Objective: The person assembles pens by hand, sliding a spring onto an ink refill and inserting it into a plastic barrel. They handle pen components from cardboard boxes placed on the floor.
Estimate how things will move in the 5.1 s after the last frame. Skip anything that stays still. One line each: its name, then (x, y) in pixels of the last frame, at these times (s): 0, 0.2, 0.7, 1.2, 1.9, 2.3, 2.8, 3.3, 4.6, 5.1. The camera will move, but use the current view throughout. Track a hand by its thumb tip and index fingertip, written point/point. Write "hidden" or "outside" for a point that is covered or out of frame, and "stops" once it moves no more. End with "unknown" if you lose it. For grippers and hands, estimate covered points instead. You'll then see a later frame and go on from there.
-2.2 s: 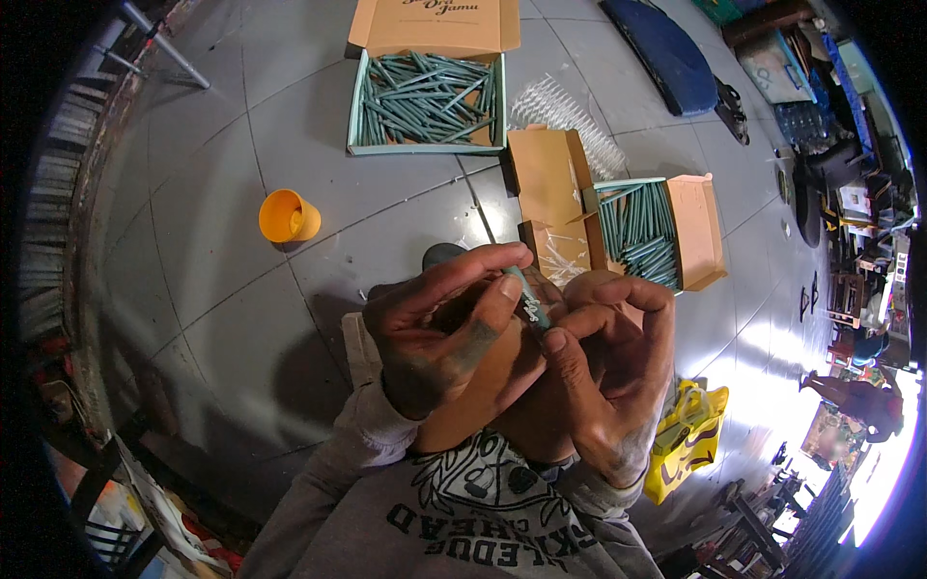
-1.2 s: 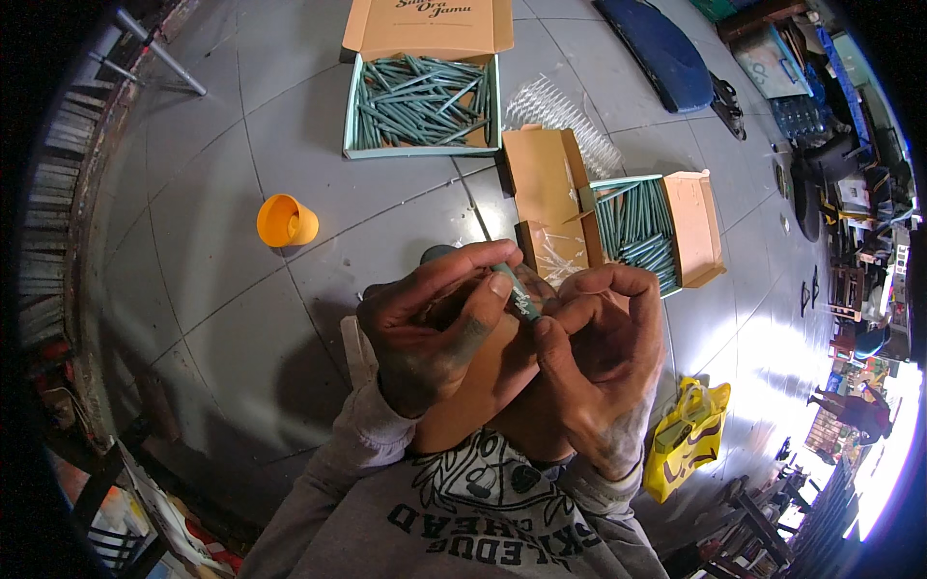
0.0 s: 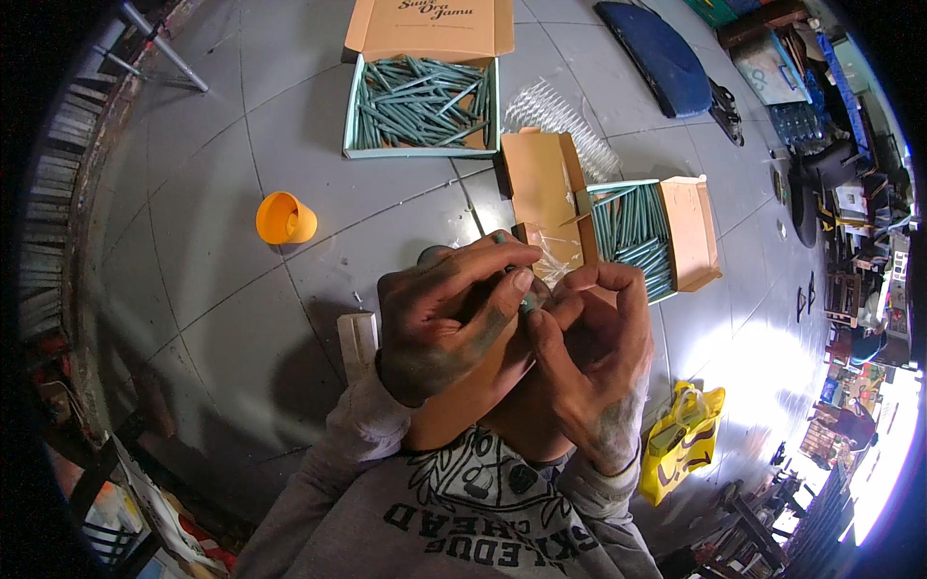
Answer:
teal plastic pen: (519, 284) (511, 283) (517, 288) (513, 289) (513, 301) (514, 304) (520, 309) stops
left hand: (523, 288)/(523, 253) (519, 304)/(524, 271) (518, 297)/(523, 263) (513, 303)/(522, 267) (503, 298)/(514, 265) (518, 305)/(517, 279) (523, 318)/(520, 289) (528, 324)/(528, 291) stops
right hand: (548, 315)/(576, 283) (543, 320)/(568, 284) (553, 339)/(581, 294) (556, 342)/(592, 297) (557, 361)/(601, 332) (560, 375)/(598, 348) (552, 385)/(593, 362) (556, 398)/(577, 389) (567, 407)/(577, 402) (568, 413)/(578, 407)

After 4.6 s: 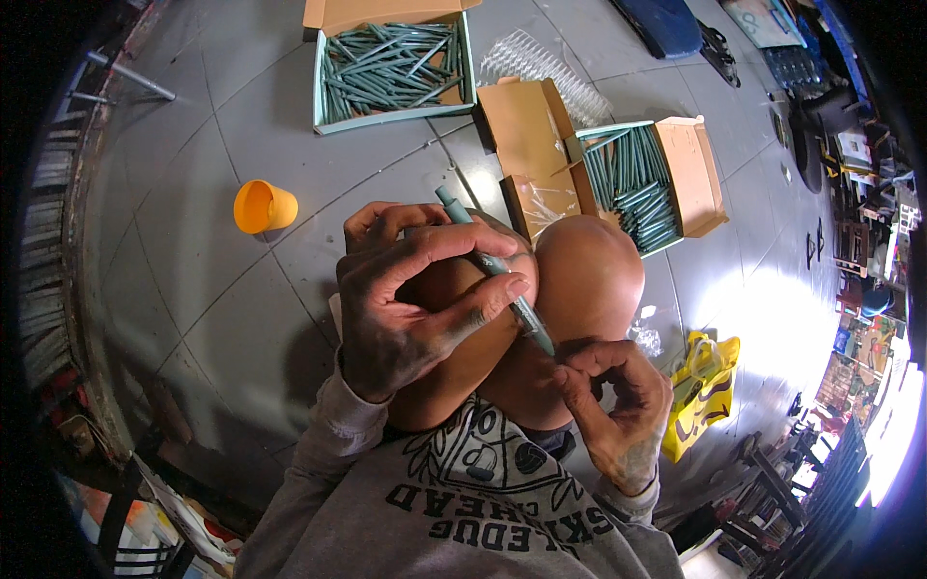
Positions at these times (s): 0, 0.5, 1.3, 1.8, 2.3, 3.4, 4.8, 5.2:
teal plastic pen: (498, 272) (498, 272) (502, 272) (587, 228) (719, 283) (735, 51) (676, 116) (667, 124)
left hand: (510, 287)/(503, 248) (510, 284)/(501, 248) (513, 287)/(503, 250) (592, 243)/(614, 220) (750, 321)/(776, 304) unknown
right hand: (565, 372)/(577, 366) (569, 378)/(579, 371) (570, 379)/(582, 374) (620, 394)/(629, 380) (688, 326)/(664, 278) (723, 304)/(711, 222) (634, 259)/(620, 236) (656, 273)/(654, 232)

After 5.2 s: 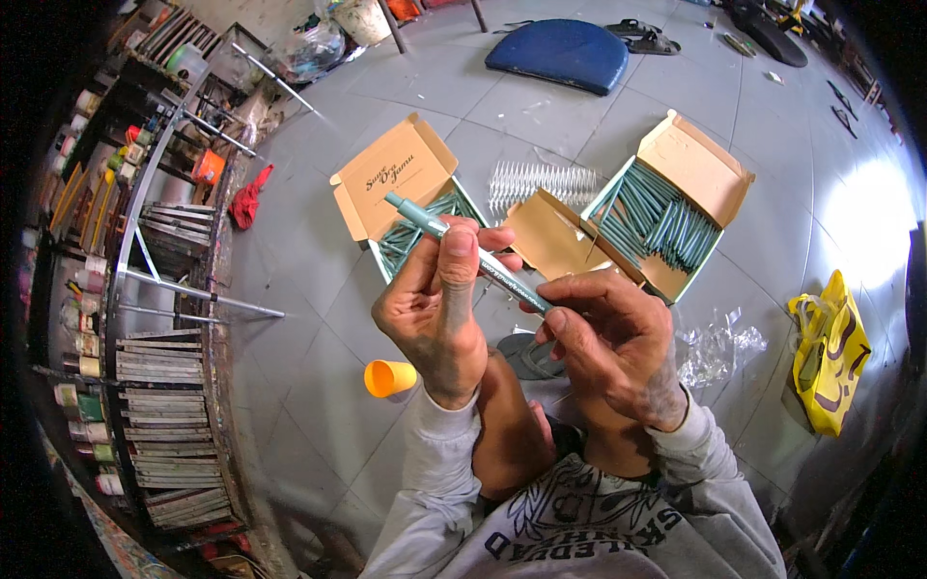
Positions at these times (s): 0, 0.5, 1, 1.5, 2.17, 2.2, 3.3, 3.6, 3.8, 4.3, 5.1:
teal plastic pen: (475, 256) (484, 259) (476, 254) (508, 257) (553, 270) (554, 269) (557, 238) (556, 238) (554, 240) (521, 232) (536, 243)
left hand: (457, 235)/(475, 220) (481, 247)/(495, 231) (491, 240)/(488, 224) (483, 214)/(510, 216) (556, 236)/(568, 237) (560, 237)/(571, 238) (521, 216)/(586, 261) (520, 219)/(585, 226) (518, 222)/(586, 248) (488, 228)/(552, 259) (506, 237)/(552, 278)
right hand: (555, 320)/(550, 295) (562, 300)/(559, 286) (564, 285)/(572, 254) (598, 321)/(580, 302) (606, 332)/(595, 322) (606, 327)/(595, 318) (587, 178)/(587, 174) (589, 182)/(586, 174) (610, 206)/(578, 194) (616, 319)/(548, 167) (530, 261)/(537, 237)

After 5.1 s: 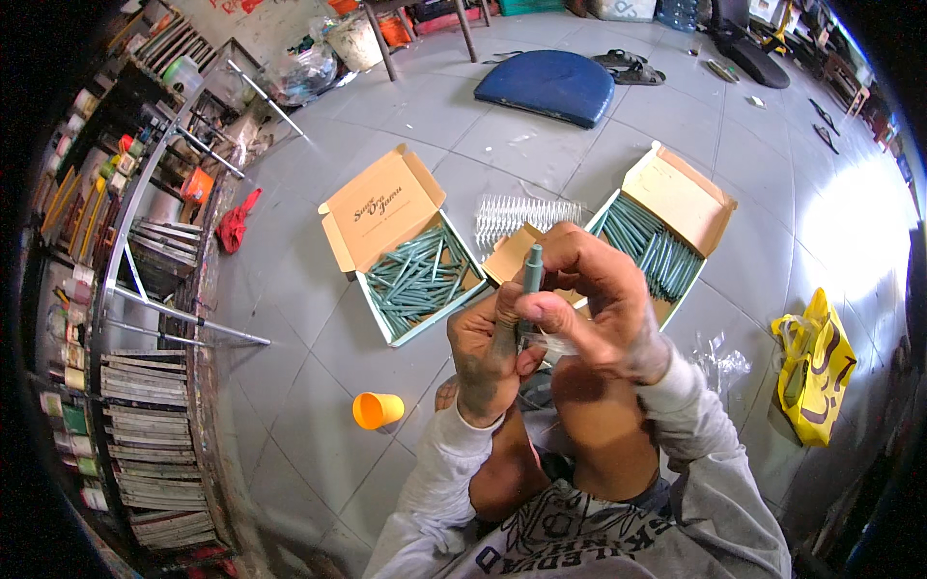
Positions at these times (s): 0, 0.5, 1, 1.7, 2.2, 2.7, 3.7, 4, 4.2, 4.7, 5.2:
teal plastic pen: (529, 289) (550, 283) (556, 271) (395, 254) hidden hidden hidden hidden hidden hidden hidden
teal plastic pen: hidden hidden hidden hidden hidden hidden hidden (575, 304) (558, 313) (559, 321) (551, 317)
left hand: (500, 284)/(543, 320) (530, 268)/(576, 294) (528, 252)/(581, 291) (379, 239)/(398, 237) (380, 289)/(388, 284) (487, 327)/(494, 325) (571, 328)/(570, 324) (594, 320)/(588, 321) (577, 316)/(577, 326) (564, 309)/(569, 320) (571, 316)/(574, 325)
right hand: (524, 309)/(530, 284) (576, 267)/(587, 264) (604, 150)/(604, 161) (706, 251)/(694, 272) (703, 375)/(702, 365) (683, 385)/(688, 363) (654, 293)/(653, 295) (592, 350)/(588, 339) (582, 357)/(582, 347) (580, 354)/(581, 347) (585, 346)/(594, 353)

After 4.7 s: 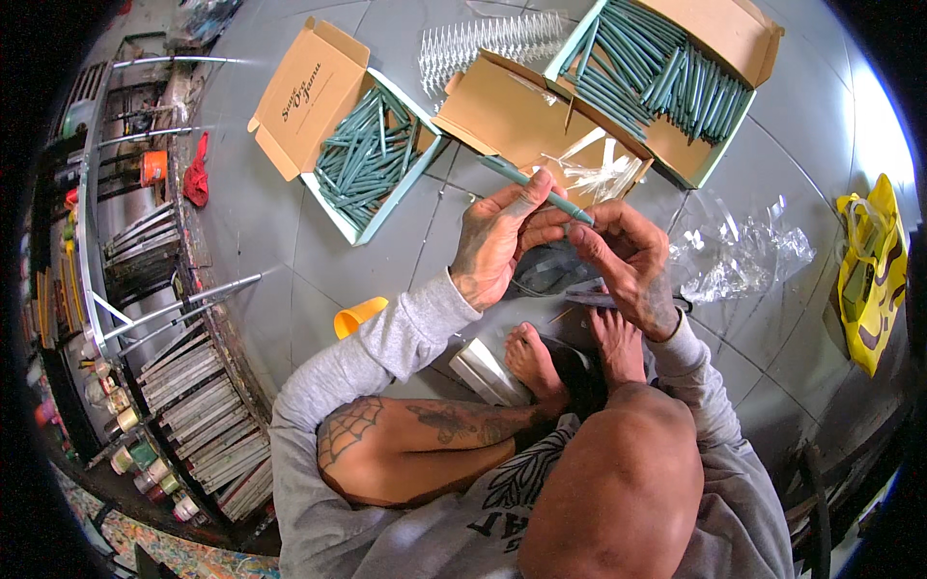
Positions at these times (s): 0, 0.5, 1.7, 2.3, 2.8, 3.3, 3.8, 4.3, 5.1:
teal plastic pen: (537, 191) (525, 187) (527, 195) (567, 278) (308, 233) (484, 199) (500, 214) (509, 154) (520, 227)
thin white label strip: hidden hidden hidden hidden hidden hidden hidden (563, 162) (560, 241)
left hand: (539, 175)/(556, 187) (551, 186)/(563, 195) (538, 195)/(556, 208) (564, 281)/(560, 308) (316, 222)/(326, 233) (489, 203)/(503, 216) (525, 231)/(527, 236) (547, 167)/(541, 160) (558, 232)/(539, 240)
right hand: (578, 241)/(579, 228) (586, 225)/(603, 234) (571, 232)/(569, 270) (586, 282)/(583, 265) (609, 299)/(605, 291) (585, 245)/(585, 239) (575, 158)/(575, 150) (587, 163)/(588, 161) (582, 247)/(563, 256)

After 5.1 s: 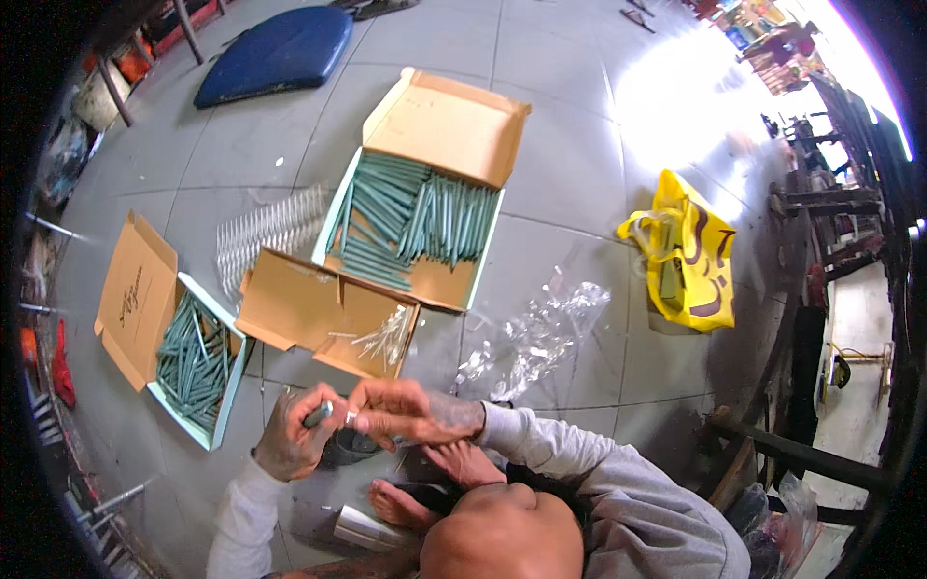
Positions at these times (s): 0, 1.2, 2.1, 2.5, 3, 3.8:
teal plastic pen: (316, 417) (252, 443) (295, 426) (296, 428) (323, 441) (314, 434)
thin white label strip: (349, 418) (296, 404) (349, 453) (346, 461) (370, 434) (353, 466)
left hand: (344, 412)/(336, 420) (270, 412)/(277, 419) (364, 431)/(363, 435) (362, 431)/(362, 433) (365, 440)/(365, 434) (370, 440)/(369, 437)
right hand: (363, 419)/(357, 428) (354, 385)/(347, 367) (384, 415)/(363, 409) (380, 421)/(367, 417) (376, 436)/(378, 423) (386, 430)/(375, 424)

